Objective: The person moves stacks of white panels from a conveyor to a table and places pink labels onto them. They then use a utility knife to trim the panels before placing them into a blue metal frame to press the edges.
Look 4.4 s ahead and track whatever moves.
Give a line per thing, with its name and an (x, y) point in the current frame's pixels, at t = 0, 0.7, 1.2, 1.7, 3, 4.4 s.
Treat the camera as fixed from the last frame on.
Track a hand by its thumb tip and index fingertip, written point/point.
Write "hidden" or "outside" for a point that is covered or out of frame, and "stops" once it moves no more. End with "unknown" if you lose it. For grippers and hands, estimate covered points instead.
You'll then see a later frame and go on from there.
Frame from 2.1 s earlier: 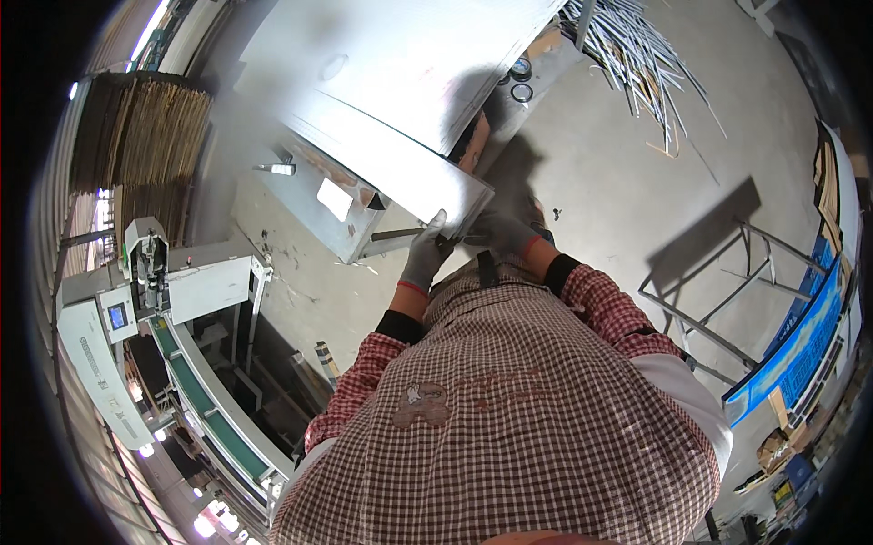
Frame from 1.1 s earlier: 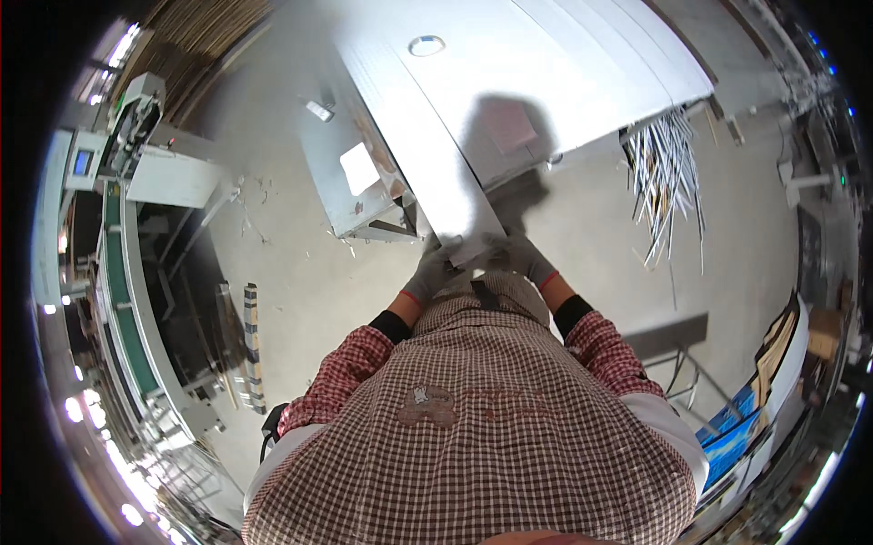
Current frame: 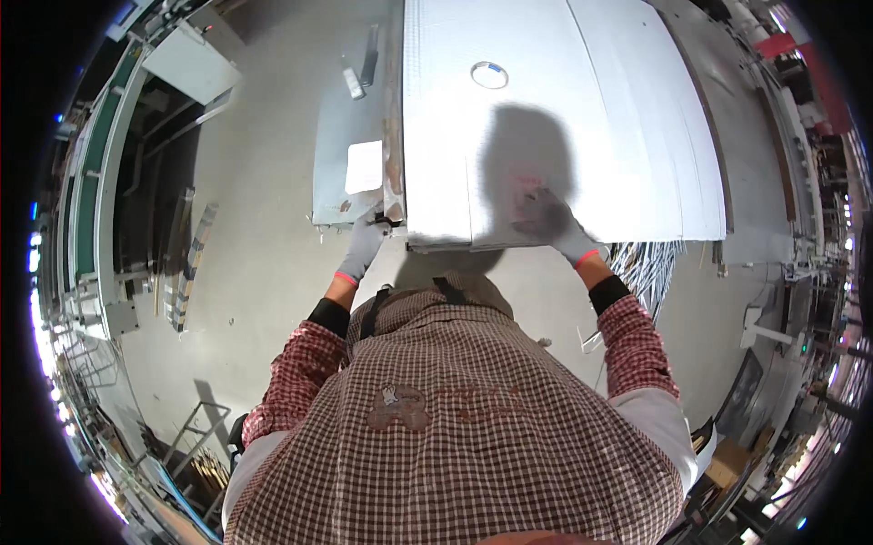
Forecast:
bunch of pink labels: (364, 166) (432, 215) (411, 233) (380, 212) (459, 188) (570, 185)
pink label: hidden hidden hidden (407, 224) hidden (448, 176)
pink label: hidden hidden hidden hidden (522, 184) (507, 175)
left hand: (390, 223)/(394, 208) (438, 226)/(458, 217) (424, 245)/(431, 241) (390, 229)/(391, 224) (462, 193)/(469, 198) (573, 199)/(573, 201)
right hand: (520, 217)/(526, 199) (484, 93)/(483, 78) (428, 223)/(424, 217) (421, 192)/(422, 188) (528, 172)/(529, 155) (637, 198)/(635, 188)

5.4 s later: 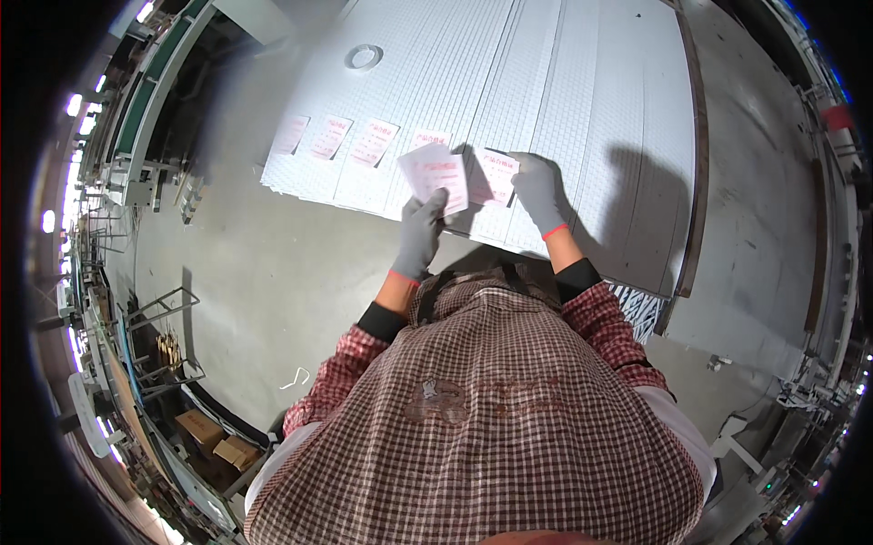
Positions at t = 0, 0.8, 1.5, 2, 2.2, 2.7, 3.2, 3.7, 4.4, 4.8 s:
bunch of pink labels: (435, 178) (452, 172) (494, 185) (458, 151) (455, 153) (456, 149) (452, 144) (441, 140) (467, 158) (483, 152)
pink label: hidden (497, 188) hidden hidden hidden (555, 200) stops
pink label: hidden hidden (515, 210) (502, 169) (505, 171) (520, 173) (498, 165) (532, 181) (506, 164) (514, 164)
left hand: (440, 192)/(446, 189) (458, 184)/(462, 182) (496, 197)/(498, 201) (453, 156)/(463, 158) (453, 154)/(462, 158) (451, 151)/(459, 154) (450, 149)/(458, 152) (435, 151)/(443, 150) (471, 164)/(483, 167) (483, 170)/(492, 178)
right hand: (518, 175)/(510, 154) (528, 170)/(527, 169) (522, 201)/(524, 201) (488, 201)/(491, 185) (522, 198)/(520, 195) (549, 208)/(548, 192) (508, 194)/(512, 187) (587, 189)/(583, 188) (520, 185)/(523, 175) (523, 178)/(525, 172)

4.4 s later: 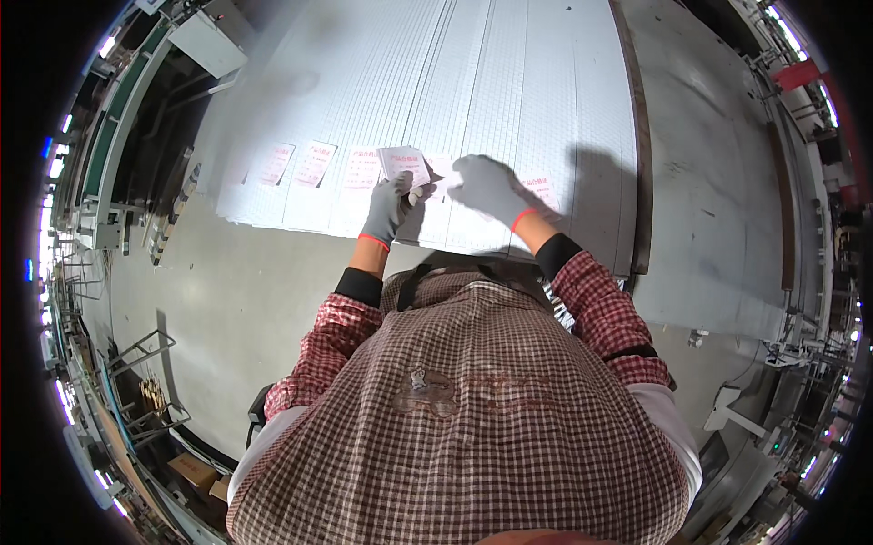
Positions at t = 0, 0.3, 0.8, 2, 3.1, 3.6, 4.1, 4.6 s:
bunch of pink labels: (404, 166) (417, 158) (393, 178) (225, 195) (230, 147) stops
roll of tape: (297, 84) (297, 84) (297, 84) (297, 84) (287, 382) (292, 454) (254, 427) hidden
blue-topped metal stand: hidden hidden hidden hidden outside outside outside (207, 442)
pink label: (442, 168) (450, 166) (597, 217) hidden (606, 224) stops
left hand: (408, 172)/(421, 173) (420, 176)/(430, 182) (390, 190)/(398, 190) (222, 214)/(236, 213) (290, 369)/(291, 365) (292, 451)/(309, 449) (253, 424)/(266, 424) (204, 291)/(213, 287)
right hand: (459, 186)/(461, 176) (461, 179)/(463, 173) (605, 212)/(606, 215) (496, 93)/(494, 88) (283, 381)/(301, 367) (315, 529)/(310, 529) (303, 512)/(312, 505) (219, 345)/(229, 346)

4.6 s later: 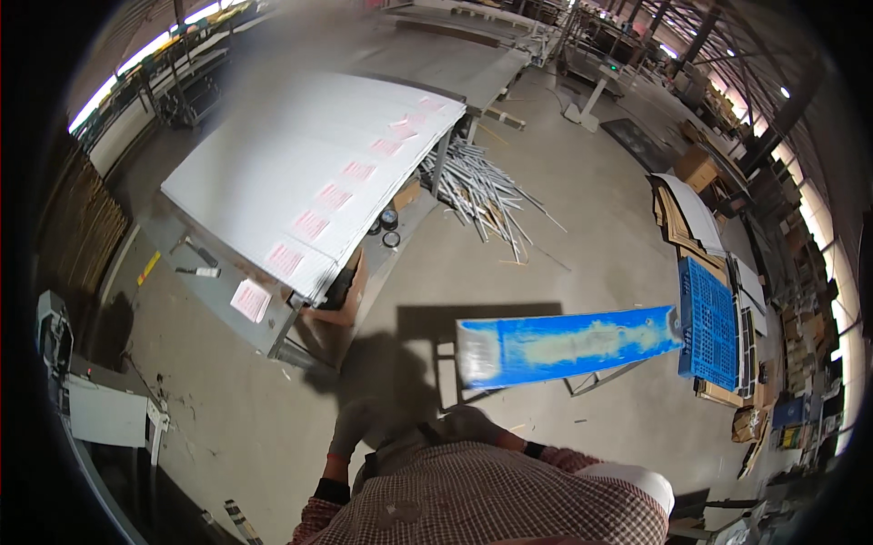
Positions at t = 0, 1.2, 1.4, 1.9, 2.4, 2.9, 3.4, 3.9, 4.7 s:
stack of long white panels: (225, 222) (225, 222) (255, 249) (267, 251) (283, 254) (302, 272) (284, 274) (284, 274) (300, 274)
roll of tape: hidden hidden hidden hidden hidden hidden (341, 343) (363, 310) (389, 273)
blue-topped metal stand: (573, 346) (467, 336) (433, 323) stops
pink label: (285, 259) (285, 259) (285, 259) (285, 259) (331, 276) (356, 292) (359, 296) (359, 296) (352, 292)
left hand: (379, 409)/(379, 396) (315, 311)/(327, 316) (308, 283)/(318, 287) (311, 290)/(317, 290) (370, 312)/(378, 312) (396, 328)/(393, 346) (349, 340)/(337, 322) (352, 355)/(355, 348) (380, 295)/(370, 285)
right hand: (450, 423)/(453, 416) (513, 333)/(514, 337) (472, 294)/(476, 296) (332, 263)/(331, 271) (396, 288)/(391, 295) (414, 286)/(412, 289) (376, 286)/(361, 297) (361, 307)/(355, 272) (384, 275)/(382, 273)

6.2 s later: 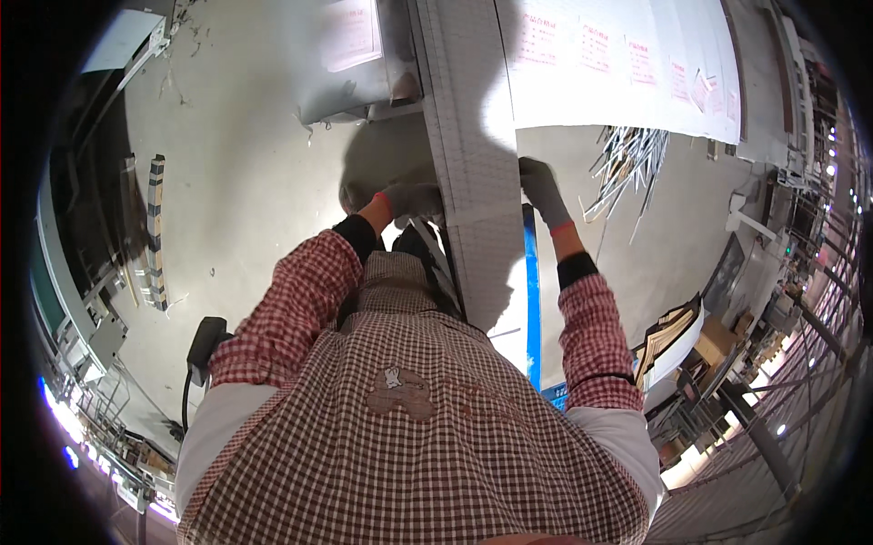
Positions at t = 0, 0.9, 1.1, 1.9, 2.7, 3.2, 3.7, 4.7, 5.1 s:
stack of long white panels: (477, 177) (476, 224) (503, 205) (500, 265) (512, 283) (512, 283) (512, 276) (503, 287) (517, 332)
roll of tape: (528, 169) (540, 171) (587, 208) (540, 169) (461, 247) (415, 218) (483, 215) (591, 214) (575, 246)
left hand: (441, 220)/(456, 204) (499, 215)/(505, 185) (500, 175)/(491, 153) (484, 224)/(456, 183) (479, 295)/(465, 213) (427, 227)/(425, 194) (464, 217)/(469, 208) (496, 187)/(490, 167) (494, 276)/(503, 231)
right hand: (513, 174)/(509, 169) (518, 185)/(518, 179) (579, 203)/(577, 186) (521, 186)/(522, 185) (503, 285)/(476, 276) (564, 193)/(558, 187) (467, 248)/(522, 196) (580, 214)/(582, 210) (526, 284)/(523, 264)

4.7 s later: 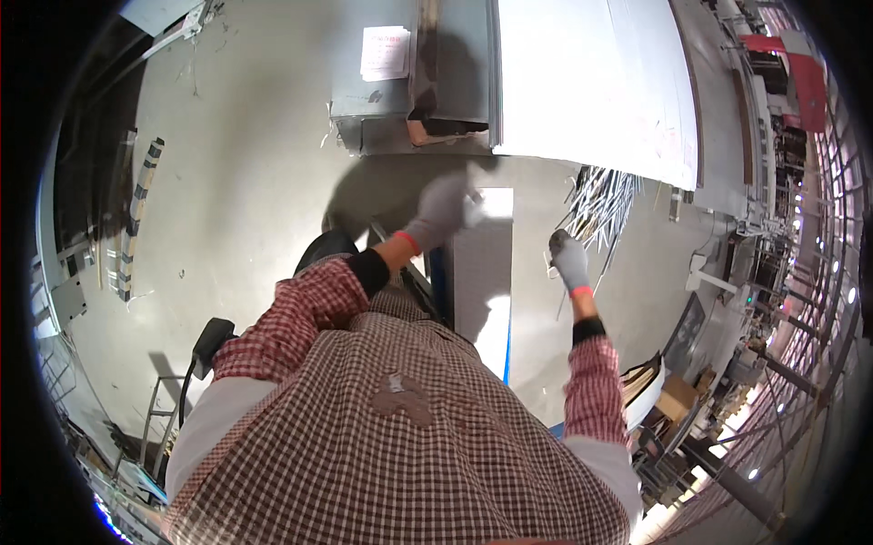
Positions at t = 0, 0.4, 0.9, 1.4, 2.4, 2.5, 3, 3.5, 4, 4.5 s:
stack of long white panels: (480, 293) (491, 336) (491, 305) (491, 346) (415, 327) (411, 326) (427, 361) (402, 423) (418, 386) (420, 382)
roll of tape: (559, 243) (544, 269) (524, 302) (475, 421) (409, 367) (410, 366) (449, 415) hidden hidden hidden
left hand: (481, 202)/(477, 186) (478, 265)/(490, 217) (450, 216)/(448, 195) (530, 276)/(543, 266) (423, 298)/(435, 303) (418, 296)/(432, 301) (425, 352)/(448, 325) (382, 430)/(422, 395) (400, 390)/(432, 366) (400, 390)/(430, 362)
right hand: (550, 242)/(551, 240) (500, 294)/(498, 278) (516, 299)/(525, 294) (477, 412)/(473, 406) (385, 361)/(426, 357) (383, 362)/(429, 356) (406, 396)/(462, 395) (394, 455)/(443, 443) (403, 411)/(443, 402) (406, 406)/(456, 394)

